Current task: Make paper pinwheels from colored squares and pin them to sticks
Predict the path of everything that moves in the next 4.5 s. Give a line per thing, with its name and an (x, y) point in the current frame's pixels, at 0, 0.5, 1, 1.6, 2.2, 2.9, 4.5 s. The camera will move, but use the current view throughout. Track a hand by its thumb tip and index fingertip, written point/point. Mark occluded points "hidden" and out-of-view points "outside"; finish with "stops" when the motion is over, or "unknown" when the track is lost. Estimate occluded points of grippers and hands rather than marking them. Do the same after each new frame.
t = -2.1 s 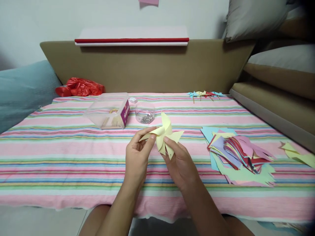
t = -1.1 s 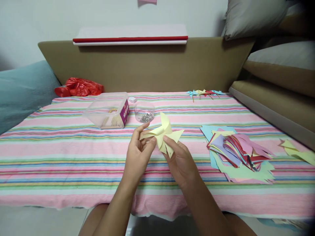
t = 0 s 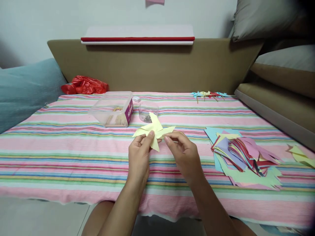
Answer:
yellow paper pinwheel: (155, 131) (162, 131) (163, 132) (165, 131) (165, 133) (160, 129) (153, 132)
left hand: (155, 131)/(154, 132) (165, 135)/(163, 133) (165, 134)/(163, 133) (166, 136)/(164, 133) (165, 134)/(163, 137) (161, 129)/(162, 135) (146, 130)/(153, 143)
right hand: (166, 139)/(162, 137) (168, 137)/(168, 138) (168, 136)/(168, 138) (167, 136)/(168, 137) (167, 138)/(170, 137) (180, 130)/(181, 123) (145, 115)/(148, 114)

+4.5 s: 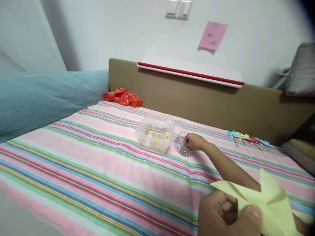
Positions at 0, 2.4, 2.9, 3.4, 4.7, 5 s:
yellow paper pinwheel: (263, 205) hidden hidden (262, 198) (236, 178) (243, 182)
right hand: (183, 143)/(185, 142) (158, 136)/(158, 133) (182, 129)/(182, 131) unknown

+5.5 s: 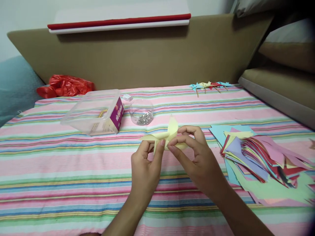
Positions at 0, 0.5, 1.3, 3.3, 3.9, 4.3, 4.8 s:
yellow paper pinwheel: (166, 138) (166, 137) (173, 137) (194, 119) (196, 122) (190, 149) (185, 141)
thin wooden stick: hidden hidden hidden hidden (148, 119) (168, 131) (171, 132)
left hand: (164, 142)/(164, 145) (167, 143)/(167, 142) (170, 147)/(174, 142) unknown
right hand: (172, 145)/(170, 146) (173, 145)/(170, 146) (174, 143)/(174, 143) (197, 117)/(193, 113) (200, 119)/(193, 123) (190, 145)/(190, 147) (184, 141)/(181, 139)

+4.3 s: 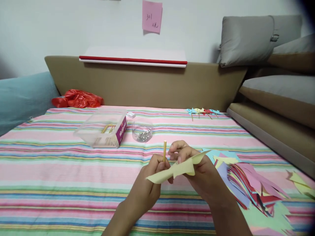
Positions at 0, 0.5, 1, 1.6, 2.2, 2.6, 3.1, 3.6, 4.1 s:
yellow paper pinwheel: hidden (173, 162) hidden hidden hidden hidden hidden (153, 174) (166, 165)
thin wooden stick: (165, 153) (167, 153) (163, 160) (165, 162) (160, 171) (157, 172) (157, 167) hidden hidden
left hand: (165, 165)/(169, 175) (164, 170)/(175, 175) (156, 177)/(164, 188) (157, 174)/(164, 178) (147, 174)/(143, 186) (144, 175)/(142, 189) (142, 178)/(144, 183) (145, 175)/(144, 187) (147, 172)/(143, 187)
right hand: (178, 165)/(179, 167) (175, 162)/(172, 161) (175, 170)/(170, 169) (177, 169)/(173, 169) (177, 177)/(169, 177) (173, 176)/(165, 179) (167, 172)/(164, 172) (164, 170)/(165, 149) (164, 167)/(167, 142)

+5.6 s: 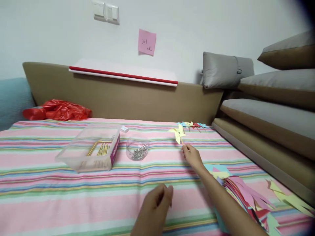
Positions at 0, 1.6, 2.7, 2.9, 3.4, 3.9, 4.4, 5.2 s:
yellow paper pinwheel: (178, 133) (178, 127) stops
pink slit paper square: (249, 193) (249, 193) (206, 188) (193, 186) (167, 179) (168, 178) (162, 175) (172, 175)
left hand: (174, 185)/(166, 205) (195, 234)/outside (195, 211)/(190, 214) (167, 182)/(174, 178) (164, 175)/(161, 170) (166, 179)/(162, 177) (161, 176)/(156, 173) (169, 181)/(166, 183)
right hand: (182, 146)/(181, 150) (246, 185)/(243, 179) unknown

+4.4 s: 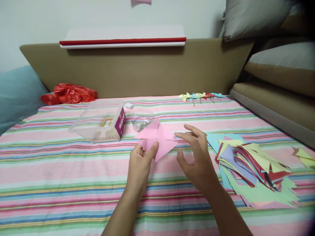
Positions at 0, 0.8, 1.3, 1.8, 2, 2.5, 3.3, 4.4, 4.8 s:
pink slit paper square: (157, 139) (166, 137) (166, 138) (167, 141) (170, 147) (180, 137) (151, 137) (165, 139) (164, 140)
left hand: (159, 141)/(156, 140) (167, 145)/(166, 148) (170, 146)/(167, 150) (169, 147)/(165, 148) (170, 153)/(167, 145) (174, 152)/(168, 141) (152, 138)/(150, 143) (165, 144)/(159, 159) (166, 144)/(160, 157)
right hand: (180, 149)/(176, 136) (173, 146)/(173, 147) (173, 146)/(173, 148) (179, 140)/(180, 136) (175, 149)/(170, 148) (181, 138)/(178, 140) (165, 157)/(163, 143) (170, 147)/(170, 148) (169, 147)/(172, 145)

